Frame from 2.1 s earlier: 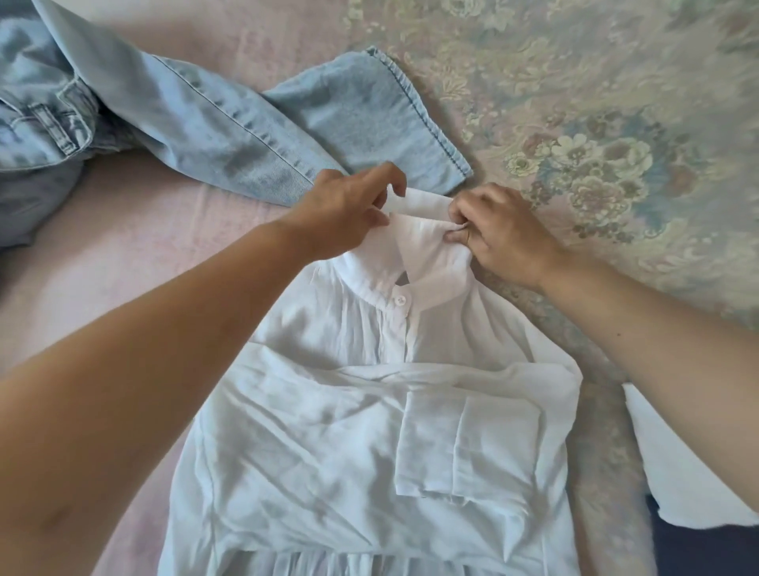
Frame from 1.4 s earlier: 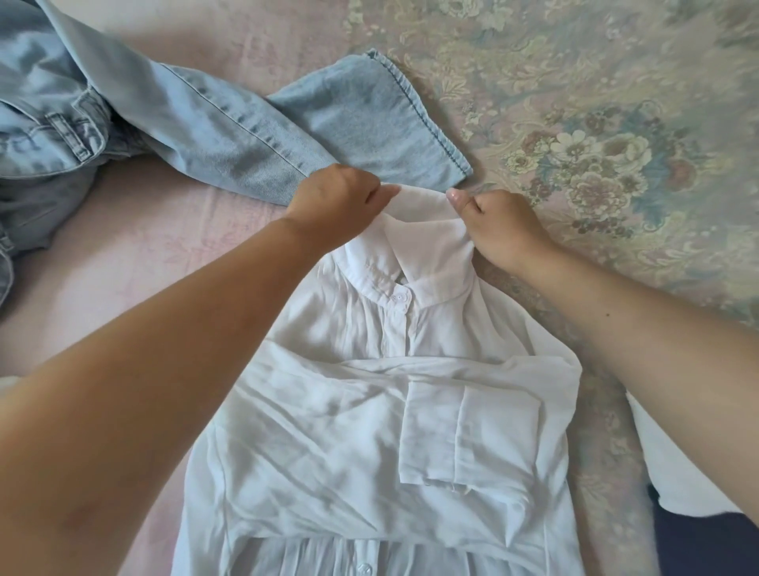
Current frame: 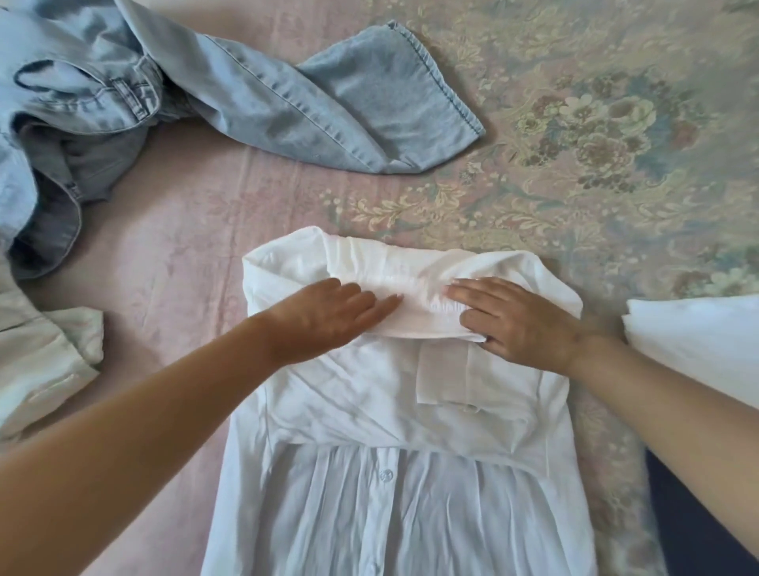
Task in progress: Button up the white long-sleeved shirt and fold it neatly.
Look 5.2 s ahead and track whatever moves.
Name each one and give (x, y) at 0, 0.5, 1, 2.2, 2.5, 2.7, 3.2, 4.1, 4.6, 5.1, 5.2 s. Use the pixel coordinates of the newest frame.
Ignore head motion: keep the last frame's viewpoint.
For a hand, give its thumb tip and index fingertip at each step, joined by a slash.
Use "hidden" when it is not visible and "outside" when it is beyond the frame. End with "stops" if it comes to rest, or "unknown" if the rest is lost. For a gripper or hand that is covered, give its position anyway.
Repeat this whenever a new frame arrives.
white long-sleeved shirt: (401, 422) (406, 445) (403, 436) (378, 572) (378, 572) (378, 572) outside (478, 571) (513, 559) (524, 563) (524, 566)
left hand: (350, 295)/(390, 287) (323, 340)/(381, 325) (403, 306)/(406, 264) (299, 477)/(317, 423) (221, 518)/(262, 457) (213, 471)/(261, 451) (262, 346)/(289, 341) (508, 316)/(515, 309) (541, 285)/(555, 282) (542, 279)/(555, 272) (549, 276)/(565, 266)
right hand: (469, 327)/(467, 325) (482, 338)/(476, 343) (416, 314)/(437, 276) (370, 503)/(396, 442) outside/(304, 518) outside/(251, 553) outside/(258, 575) outside outside outside outside

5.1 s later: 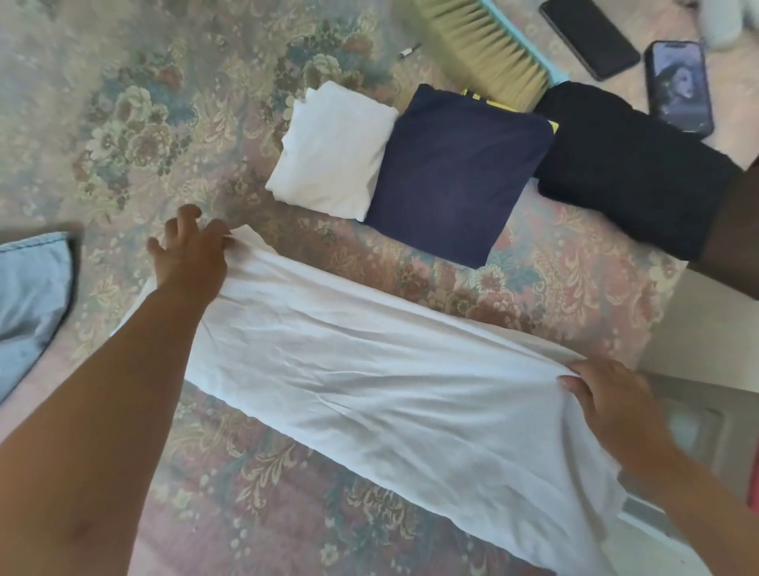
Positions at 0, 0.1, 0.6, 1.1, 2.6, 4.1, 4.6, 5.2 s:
white long-sleeved shirt: (391, 380) (397, 379) (403, 388) (400, 381) (344, 380) (334, 409) (331, 408) (354, 421)
left hand: (211, 248)/(218, 232) (209, 242)/(216, 222) (385, 349)/(370, 314) (506, 514)/(497, 424) (318, 453)/(333, 469) (322, 480)/(334, 525) (289, 486)/(310, 493) (418, 527)/(364, 498)
right hand: (563, 362)/(573, 376) (568, 346)/(577, 363) (597, 366)/(606, 367) (558, 364)/(591, 369) (436, 303)/(444, 287) (399, 339)/(417, 352) (388, 315)/(389, 328) (470, 428)/(417, 395)

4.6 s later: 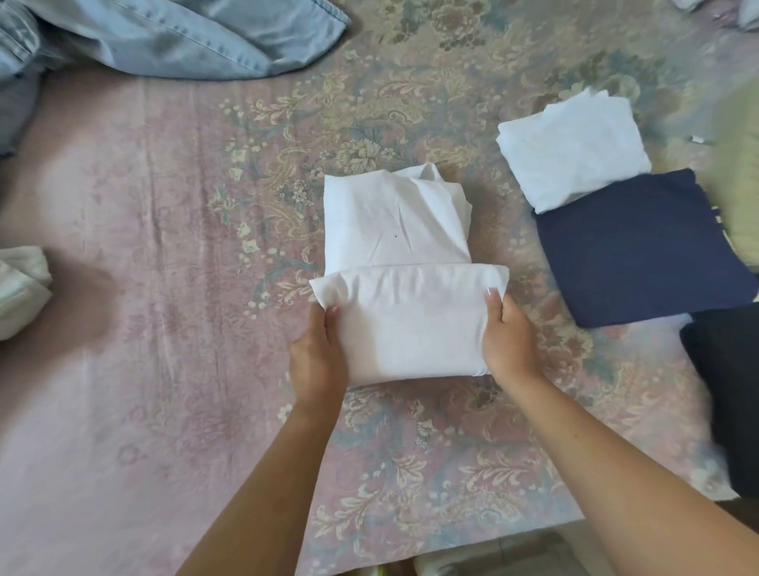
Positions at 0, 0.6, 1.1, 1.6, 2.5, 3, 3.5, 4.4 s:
white long-sleeved shirt: (406, 291) (403, 319) (401, 306) (394, 301) (389, 315) (397, 317) (396, 316) (566, 134)
left hand: (325, 307)/(329, 326) (359, 425)/(350, 368) (329, 298)/(316, 284) (341, 321)/(329, 305) (304, 272)/(303, 285) (382, 335)/(379, 293) (384, 384)/(363, 312) (525, 176)/(577, 99)
right hand: (493, 283)/(475, 295) (456, 411)/(450, 352) (487, 273)/(486, 270) (477, 277)/(478, 301) (459, 258)/(459, 261) (399, 325)/(411, 281) (391, 387)/(414, 308) (629, 138)/(597, 108)

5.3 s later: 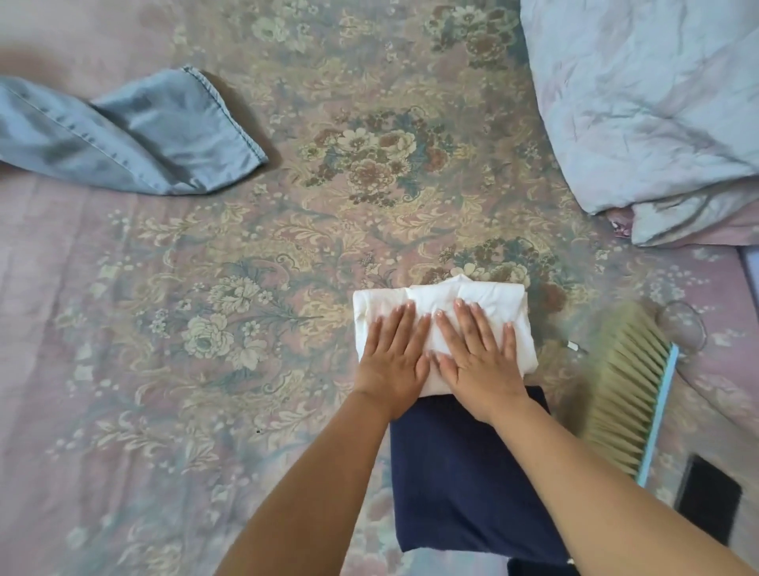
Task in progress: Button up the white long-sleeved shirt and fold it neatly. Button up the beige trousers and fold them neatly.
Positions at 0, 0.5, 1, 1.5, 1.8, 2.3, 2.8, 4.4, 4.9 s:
left hand: (426, 344)/(418, 307) (8, 518)/(14, 487) outside outside outside unknown
right hand: (443, 353)/(445, 306) (265, 508)/(250, 465) outside outside outside unknown

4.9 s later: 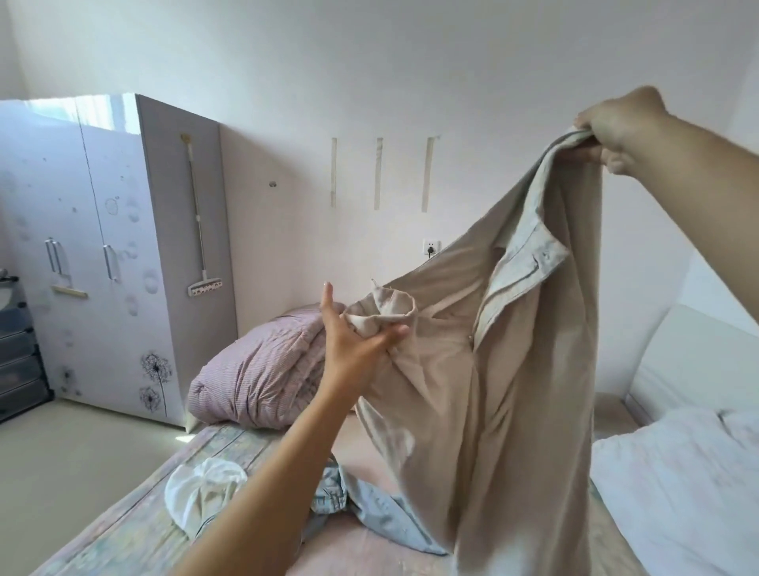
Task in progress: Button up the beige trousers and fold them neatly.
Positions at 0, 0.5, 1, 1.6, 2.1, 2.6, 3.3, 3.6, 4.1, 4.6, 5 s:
beige trousers: (498, 398) (470, 388) (455, 397) (439, 428) (410, 529) outside outside outside outside outside outside
left hand: (411, 327)/(332, 281) (373, 226)/(360, 231) (357, 205)/(347, 223) (339, 207)/(316, 230) (359, 399)/(347, 398) (373, 564)/(364, 562) (383, 568)/(378, 546) outside outside outside outside
right hand: (571, 127)/(579, 115) (627, 181)/(630, 171) (624, 247)/(626, 253) (588, 247)/(602, 256) (536, 391)/(545, 394) (511, 541)/(515, 548) outside/(450, 562) outside outside outside outside

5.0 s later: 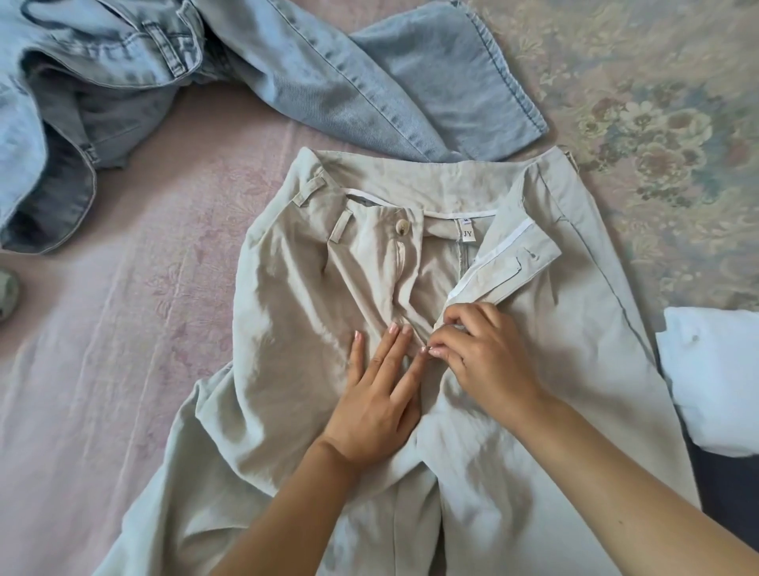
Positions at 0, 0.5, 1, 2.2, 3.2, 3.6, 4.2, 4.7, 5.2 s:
beige trousers: (429, 416) (427, 419) (431, 413) (437, 390) (451, 411) (457, 427) (466, 436) stops
left hand: (411, 380)/(421, 342) (419, 383)/(422, 343) (417, 379)/(421, 342) (409, 242)/(401, 232) (464, 268)/(455, 282) (475, 259)/(464, 287) (488, 270)/(480, 298) (496, 261)/(472, 281) (499, 279)/(483, 292)
right hand: (433, 340)/(434, 342) (454, 327)/(449, 336) (455, 292)/(453, 302) (454, 214)/(475, 205) (471, 301)/(478, 304) (478, 311)/(482, 315) (506, 285)/(498, 305) (514, 288)/(502, 295) (484, 314)/(489, 323)

